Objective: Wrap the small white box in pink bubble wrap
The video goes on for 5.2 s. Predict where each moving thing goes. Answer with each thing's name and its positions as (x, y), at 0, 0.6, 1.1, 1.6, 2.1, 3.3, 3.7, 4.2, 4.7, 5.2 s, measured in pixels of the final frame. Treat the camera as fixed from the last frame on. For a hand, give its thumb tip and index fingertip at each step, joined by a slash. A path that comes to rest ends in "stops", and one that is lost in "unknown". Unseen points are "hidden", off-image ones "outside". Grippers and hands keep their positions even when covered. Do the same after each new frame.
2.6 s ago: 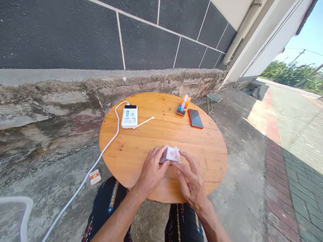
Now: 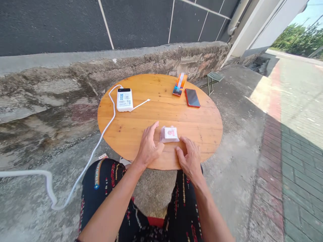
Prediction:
pink bubble wrap sheet: (170, 135) (170, 135) (170, 135) (170, 135) (170, 135) (170, 135) (168, 135) (171, 135) (171, 130) (174, 128)
left hand: (158, 144)/(159, 123) (155, 138)/(154, 124) (154, 137)/(154, 125) (155, 136)/(154, 125) (163, 138)/(162, 130) (164, 136)/(164, 127) (164, 137)/(166, 127) (161, 141)/(165, 132) (155, 146)/(164, 132) (153, 142)/(161, 130)
right hand: (179, 148)/(180, 139) (179, 148)/(178, 139) (181, 149)/(179, 140) (181, 149)/(178, 140) (180, 149)/(176, 143) (182, 138)/(179, 136) (174, 132)/(170, 133) (180, 116)/(178, 118) (181, 98)/(179, 102) (180, 89)/(180, 95)

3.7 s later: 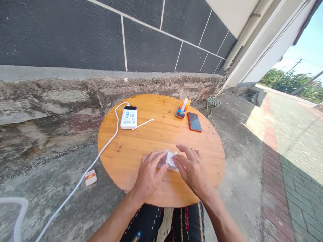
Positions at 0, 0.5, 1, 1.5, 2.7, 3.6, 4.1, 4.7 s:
small white box with red logo: (171, 161) (171, 166) (170, 167) (172, 167) (176, 158) stops
pink bubble wrap sheet: (170, 161) (173, 162) (174, 156) (177, 153) (179, 152) (173, 145) (173, 148) (171, 149)
left hand: (166, 164)/(168, 152) (162, 168)/(168, 158) (155, 173)/(167, 158) (153, 168)/(163, 155) (167, 159)/(165, 146) (156, 137)/(156, 128) stops
right hand: (177, 159)/(173, 159) (184, 142)/(182, 145) (188, 126)/(186, 130) (186, 116)/(186, 121) (197, 152)/(194, 156) (199, 145)/(197, 138) (164, 168)/(158, 158) (183, 163)/(178, 163)

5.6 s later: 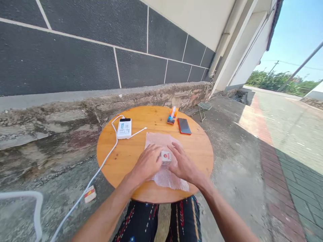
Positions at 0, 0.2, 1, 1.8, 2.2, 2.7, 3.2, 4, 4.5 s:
small white box with red logo: (166, 157) (166, 157) (179, 152) (194, 153) (194, 153) (194, 153) (194, 153) (169, 148) (163, 153)
pink bubble wrap sheet: (166, 162) (166, 162) (164, 163) (163, 157) stops
left hand: (157, 156)/(163, 149) (155, 155)/(161, 143) (152, 161)/(160, 145) (150, 152)/(155, 144) (155, 159)/(159, 149) (154, 160)/(159, 150) (154, 159)/(158, 151) stops
right hand: (170, 164)/(168, 146) (176, 147)/(173, 140) (182, 157)/(179, 148) (168, 165)/(164, 159) (168, 156)/(164, 151) (176, 176)/(170, 170) (170, 187)/(165, 186) (172, 154)/(172, 144) (165, 158)/(164, 148)

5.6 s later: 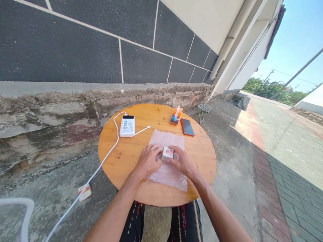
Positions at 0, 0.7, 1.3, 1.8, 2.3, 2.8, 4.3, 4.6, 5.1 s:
small white box with red logo: (168, 153) (169, 155) (169, 155) (169, 155) (169, 155) (169, 155) (164, 159) stops
pink bubble wrap sheet: (168, 159) (168, 159) (167, 150) (169, 147) (168, 148) stops
left hand: (158, 160)/(164, 154) (156, 159)/(163, 154) (162, 167)/(164, 156) (166, 152)/(167, 153) (166, 152)/(167, 152) (164, 155)/(166, 153) (154, 158)/(148, 163) (156, 155)/(151, 152) (160, 155)/(158, 157)
right hand: (168, 159)/(168, 148) (174, 165)/(176, 150) (177, 170)/(173, 171) (176, 151)/(176, 153) (175, 151)/(174, 152) (179, 153)/(177, 151) (170, 163)/(169, 164) stops

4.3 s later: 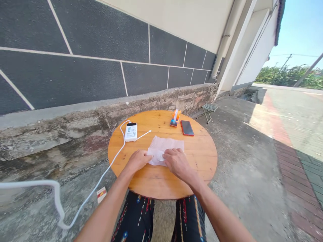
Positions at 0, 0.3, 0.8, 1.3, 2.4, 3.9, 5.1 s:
small white box with red logo: (160, 157) (161, 157) (162, 157) (161, 157) (161, 156) (165, 158) (167, 158)
pink bubble wrap sheet: (165, 150) (167, 150) (168, 149) (169, 148) (170, 148) (172, 148) (171, 152)
left hand: (152, 156)/(147, 161) (154, 154)/(151, 152) (158, 154)/(157, 155) (162, 155)/(161, 157) (159, 154)/(158, 156) (160, 159)/(167, 157) (164, 159)/(166, 163)
right hand: (167, 160)/(166, 161) (166, 160)/(166, 161) (167, 160)/(166, 161) (166, 160)/(166, 161) (166, 160)/(166, 161) (169, 160)/(165, 146) (183, 158)/(187, 157)

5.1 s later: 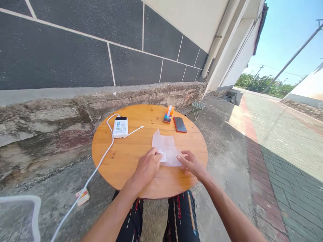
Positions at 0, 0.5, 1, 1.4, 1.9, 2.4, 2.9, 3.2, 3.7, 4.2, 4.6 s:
pink bubble wrap sheet: (166, 150) (165, 148) (161, 148) (158, 147) (158, 148) (158, 146) (159, 147) (163, 149) stops
left hand: (159, 158)/(161, 162) (159, 158)/(160, 162) (159, 159)/(162, 162) (158, 159)/(162, 161) (157, 162)/(161, 163) (160, 158)/(160, 159) (158, 159)/(162, 158) (159, 161)/(162, 161) (159, 159)/(161, 163) (159, 160)/(164, 154) (161, 160)/(167, 155)
right hand: (179, 156)/(181, 154) (171, 157)/(176, 149) (165, 152)/(169, 144) (165, 155)/(165, 146) (165, 155)/(163, 147) (166, 163)/(163, 146) (168, 159)/(165, 146) (167, 161)/(165, 146) (175, 144)/(167, 141) (179, 134)/(172, 129) (176, 141)/(170, 142)

